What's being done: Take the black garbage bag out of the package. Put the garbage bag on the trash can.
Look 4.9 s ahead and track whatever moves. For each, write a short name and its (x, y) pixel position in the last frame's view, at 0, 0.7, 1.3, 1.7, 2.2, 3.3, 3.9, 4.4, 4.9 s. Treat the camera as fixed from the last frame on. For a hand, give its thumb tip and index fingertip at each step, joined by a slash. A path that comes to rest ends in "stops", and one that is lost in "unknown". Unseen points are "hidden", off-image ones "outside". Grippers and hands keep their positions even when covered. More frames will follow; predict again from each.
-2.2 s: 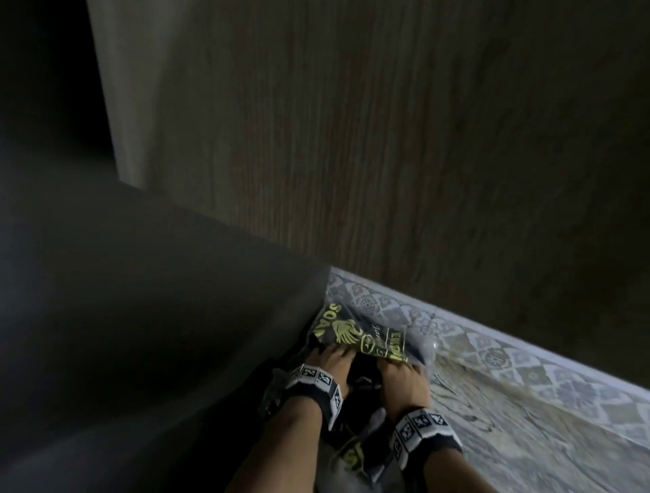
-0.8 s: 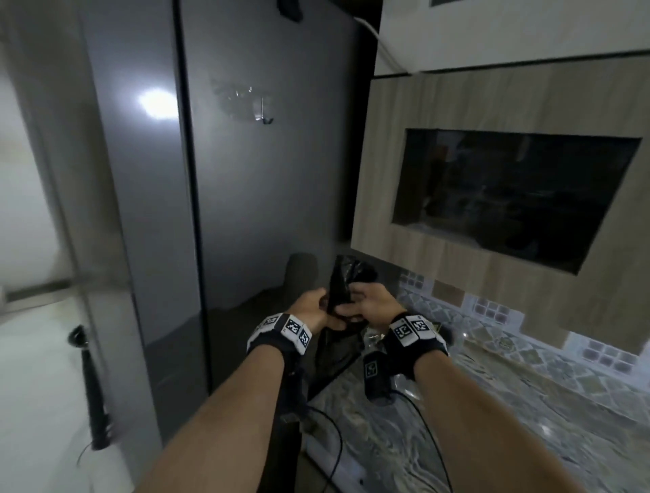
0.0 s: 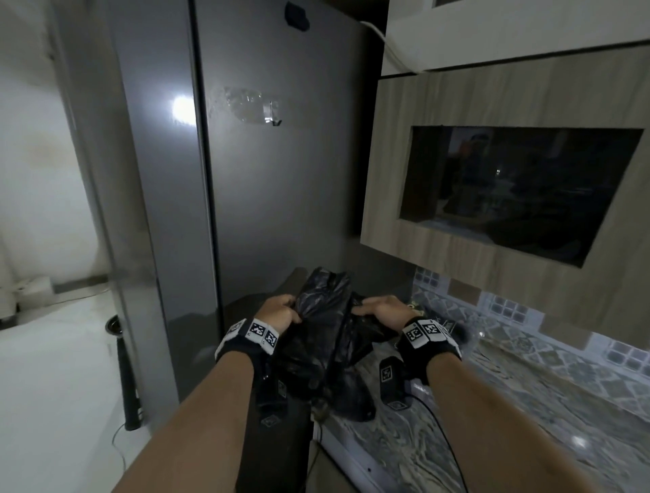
black garbage bag: (325, 341) (339, 346) (315, 384) (298, 413) (292, 473) outside outside outside outside
left hand: (298, 321)/(304, 307) (346, 304)/(339, 281) (284, 327)/(305, 318) (288, 381)/(276, 358) (278, 437)/(269, 451) outside outside outside outside
right hand: (354, 309)/(357, 312) (347, 307)/(347, 309) (351, 348)/(364, 305) (333, 372)/(339, 368) (319, 428)/(324, 441) outside outside outside outside

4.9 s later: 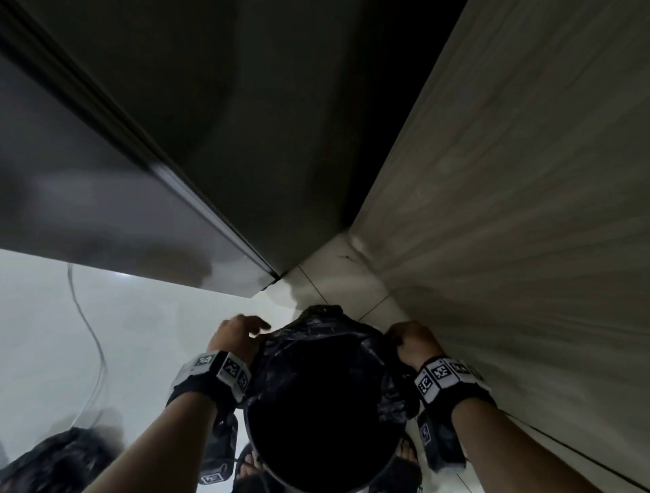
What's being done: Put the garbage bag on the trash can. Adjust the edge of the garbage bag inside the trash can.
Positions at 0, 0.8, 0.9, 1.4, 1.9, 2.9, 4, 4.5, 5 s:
black garbage bag: (327, 361) (324, 377) (324, 354) (324, 336) (329, 357) (325, 316) (324, 325) (320, 323) (316, 340)
round black trash can: (324, 412) (325, 429) (325, 394) (330, 367) (330, 367) (326, 323) (325, 331) (325, 331) (316, 349)
left hand: (267, 338)/(269, 332) (250, 406)/(260, 397) (253, 376)/(260, 368) (243, 395)/(247, 391) (289, 452)/(282, 399) (257, 411)/(265, 412) (304, 303)/(308, 287) (320, 329)/(318, 310) (349, 393)/(315, 391)
right hand: (394, 343)/(386, 341) (383, 383)/(382, 370) (380, 353)/(383, 349) (421, 369)/(415, 365) (401, 383)/(394, 344) (390, 380)/(383, 377) (359, 272)/(351, 246) (328, 304)/(317, 295) (308, 323)/(313, 288)

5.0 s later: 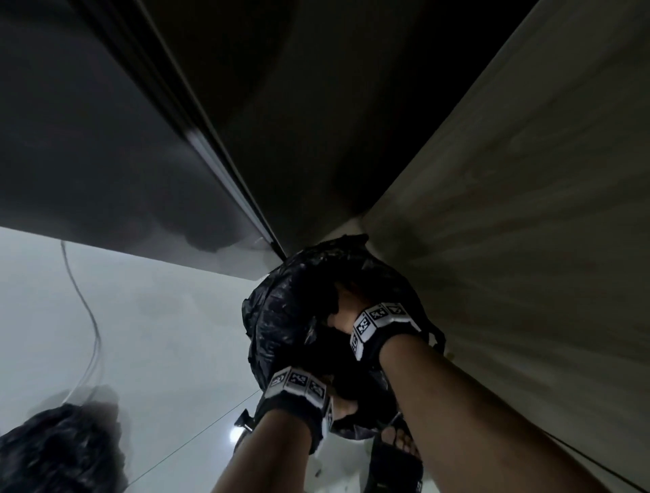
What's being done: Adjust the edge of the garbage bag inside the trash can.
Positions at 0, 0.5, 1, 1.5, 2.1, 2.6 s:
black garbage bag: (330, 330) (344, 340) (347, 356) (352, 368) (353, 370) (367, 307)
round black trash can: (331, 341) (348, 348) (349, 361) (353, 374) (354, 376) (369, 312)
left hand: (366, 389)/(326, 383) (319, 303)/(302, 266) (336, 283)/(337, 263) (295, 329)/(282, 298) (293, 422)/(284, 322) (310, 349)/(296, 263)
right hand: (323, 312)/(328, 274) (381, 287)/(372, 254) (358, 283)/(342, 257) (407, 313)/(411, 281) (418, 395)/(432, 327) (442, 341)/(451, 274)

